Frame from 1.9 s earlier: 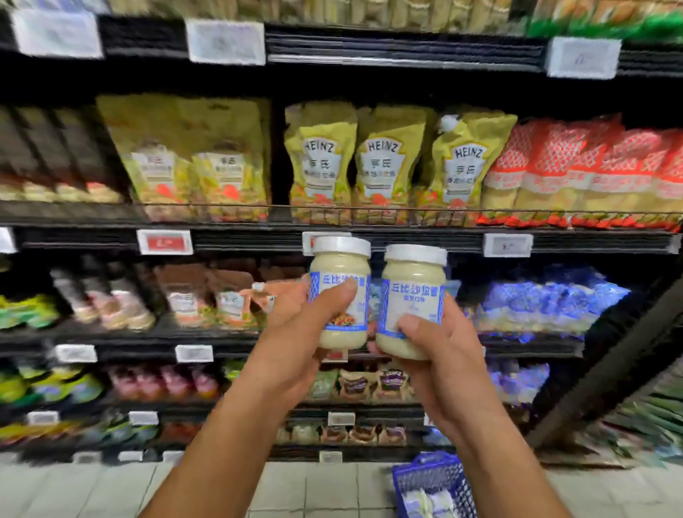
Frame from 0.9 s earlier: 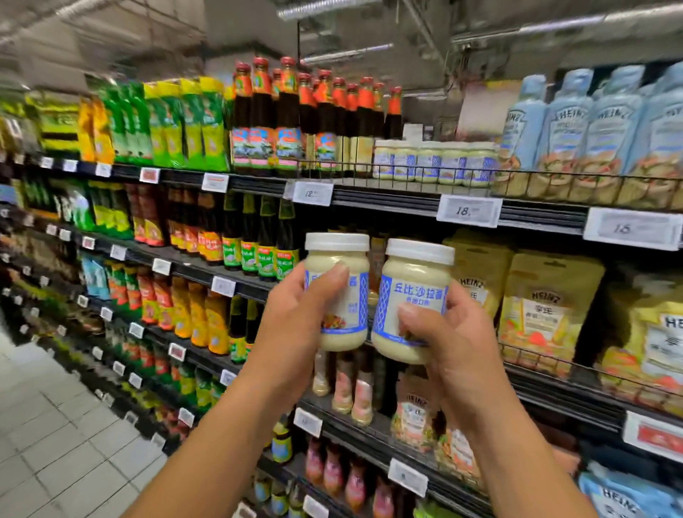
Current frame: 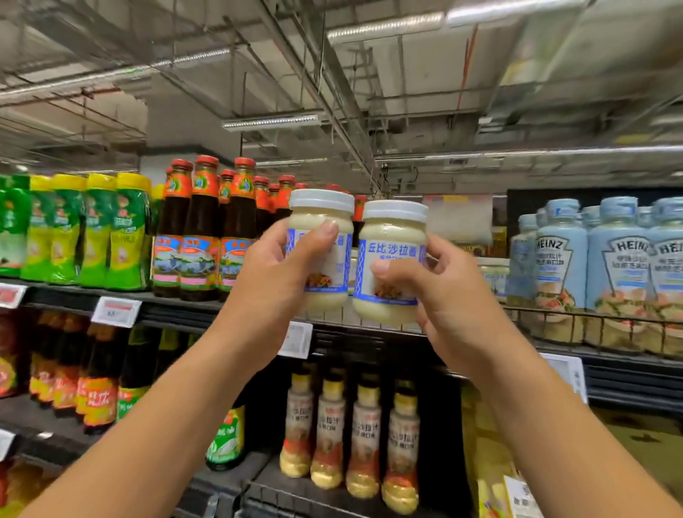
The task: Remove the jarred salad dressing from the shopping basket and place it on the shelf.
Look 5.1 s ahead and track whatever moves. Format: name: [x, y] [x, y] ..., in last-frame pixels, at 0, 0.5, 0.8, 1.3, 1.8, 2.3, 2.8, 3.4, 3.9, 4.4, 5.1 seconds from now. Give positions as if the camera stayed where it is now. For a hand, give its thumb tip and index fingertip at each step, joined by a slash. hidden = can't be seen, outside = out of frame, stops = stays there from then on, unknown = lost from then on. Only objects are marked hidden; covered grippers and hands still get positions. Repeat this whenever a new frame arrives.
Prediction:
white-lidded salad dressing jar: [319, 250] [299, 219] [320, 251] [327, 278] [322, 277] [334, 276] [343, 274] [348, 274] [342, 272] stops
white-lidded salad dressing jar: [391, 263] [341, 230] [356, 252] [354, 279] [346, 276] [356, 276] [362, 275] [370, 274] [366, 273] [358, 275] [358, 275]
left hand: [331, 224]/[335, 225] [305, 202]/[320, 209] [331, 245]/[334, 234] [331, 273]/[333, 259] [321, 276]/[323, 247] [335, 275]/[337, 247] [342, 274]/[344, 249] [344, 271]/[347, 249] [355, 261]/[353, 234] [364, 252]/[370, 232] [603, 253]/[619, 208]
right hand: [373, 275]/[374, 245] [329, 240]/[344, 227] [345, 263]/[368, 254] [346, 292]/[354, 277] [351, 273]/[362, 252] [362, 274]/[371, 254] [368, 271]/[377, 253] [373, 275]/[382, 254] [369, 269]/[383, 238] [363, 247]/[369, 225] [639, 274]/[669, 226]

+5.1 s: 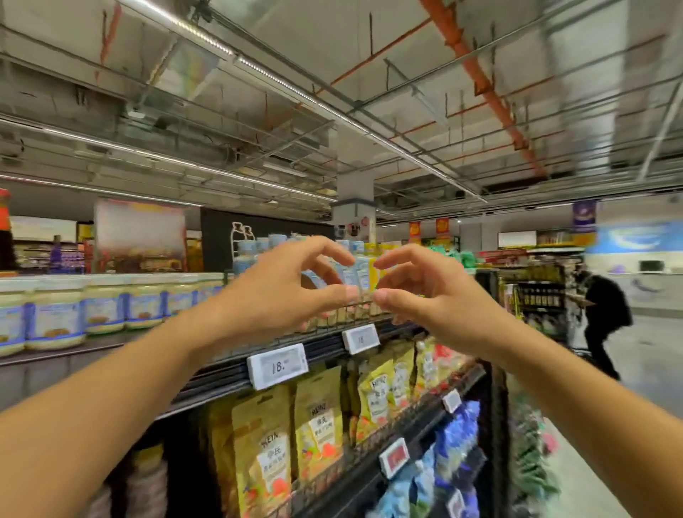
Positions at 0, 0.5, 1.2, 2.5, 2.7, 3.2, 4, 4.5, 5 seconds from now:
left hand: [363, 287]/[359, 261] [611, 366]/[604, 342] [644, 430]/[642, 415] outside/[604, 517] outside outside outside outside outside
right hand: [370, 295]/[372, 270] [633, 374]/[631, 351] [667, 430]/[663, 415] outside outside outside outside outside outside

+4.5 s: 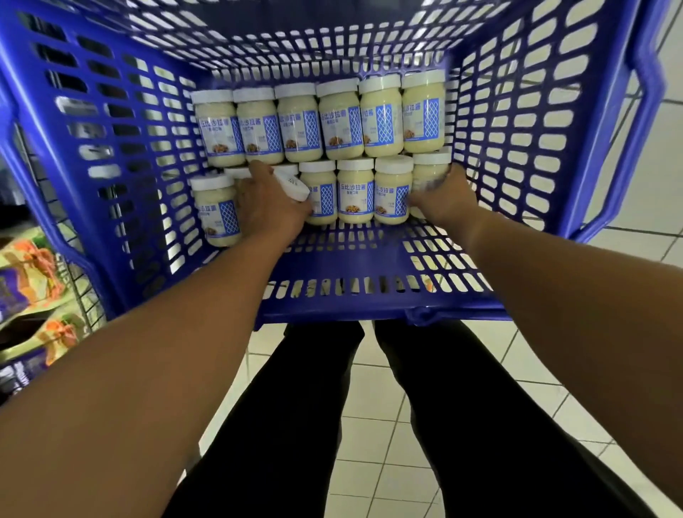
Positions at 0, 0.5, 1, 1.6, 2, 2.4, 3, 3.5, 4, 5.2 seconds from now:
white-lidded salad dressing jar: [284, 199] [301, 194] [321, 178] hidden hidden hidden hidden hidden hidden hidden
white-lidded salad dressing jar: [429, 186] [426, 188] [409, 188] hidden hidden hidden hidden hidden hidden hidden
left hand: [316, 198]/[271, 172] [319, 159]/[296, 159] [341, 125]/[337, 142] unknown
right hand: [402, 195]/[435, 173] [405, 193]/[435, 177] [390, 205]/[394, 191] unknown

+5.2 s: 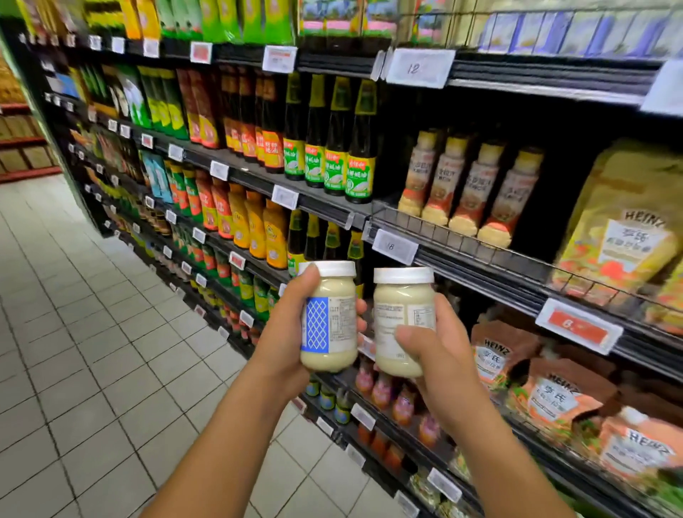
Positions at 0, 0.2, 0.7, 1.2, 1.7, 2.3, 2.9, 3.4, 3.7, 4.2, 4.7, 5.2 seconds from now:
white-lidded salad dressing jar: [328, 316] [369, 241] [412, 69] outside outside outside outside outside outside outside outside [574, 7]
white-lidded salad dressing jar: [404, 321] [442, 245] [483, 95] outside outside outside outside outside outside outside outside [618, 4]
left hand: [323, 268]/[365, 291] [371, 198]/[404, 225] [418, 38]/[461, 74] outside outside outside outside outside outside [511, 8]/outside [555, 13]/outside [578, 19]/outside
right hand: [399, 338]/[391, 305] [433, 258]/[427, 231] [474, 113]/[482, 98] outside outside outside [510, 11]/[531, 3] outside outside outside outside outside

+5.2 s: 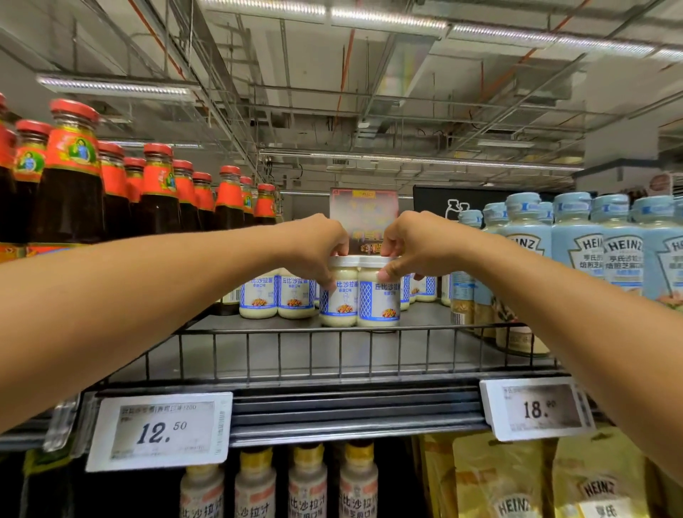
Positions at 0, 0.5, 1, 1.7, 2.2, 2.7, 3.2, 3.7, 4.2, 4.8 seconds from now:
white-lidded salad dressing jar: [339, 292] [339, 288] [334, 285] [333, 286] [325, 289] [325, 289] [325, 289] hidden hidden hidden
white-lidded salad dressing jar: [379, 294] [375, 288] [368, 285] [366, 286] [360, 291] [360, 291] [360, 291] hidden hidden hidden
left hand: [336, 289]/[340, 255] [334, 287]/[341, 252] [323, 284]/[333, 253] [303, 298]/[334, 251] [323, 285]/[349, 236] [384, 296]/[409, 244] outside unknown
right hand: [377, 278]/[386, 260] [375, 272]/[386, 262] [363, 272]/[370, 259] [371, 276]/[381, 265] [371, 285]/[374, 254] [398, 292]/[406, 265] outside/[678, 413] unknown

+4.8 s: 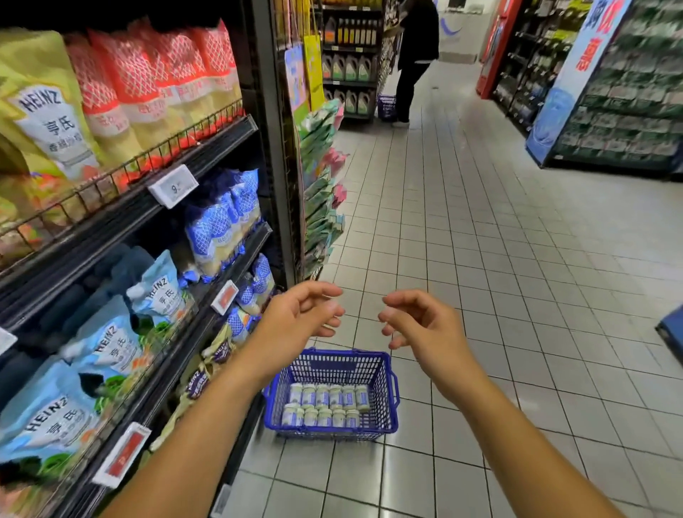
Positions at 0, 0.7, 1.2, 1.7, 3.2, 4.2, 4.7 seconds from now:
white-lidded salad dressing jar: [289, 417] [289, 417] hidden hidden [300, 432] [329, 333] [318, 253]
white-lidded salad dressing jar: [352, 420] [352, 420] [352, 420] [352, 420] [359, 421] [353, 320] [345, 247]
left hand: [332, 303]/[340, 293] [350, 279]/[354, 275] [338, 311]/[340, 309] [303, 378]/[305, 378] [313, 420]/[297, 416] [333, 317]/[335, 322] [318, 241]/[320, 242]
right hand: [382, 311]/[383, 303] [378, 289]/[377, 286] [375, 318]/[372, 317] [359, 376]/[358, 375] [353, 422]/[364, 420] [344, 322]/[346, 322] [337, 250]/[340, 248]

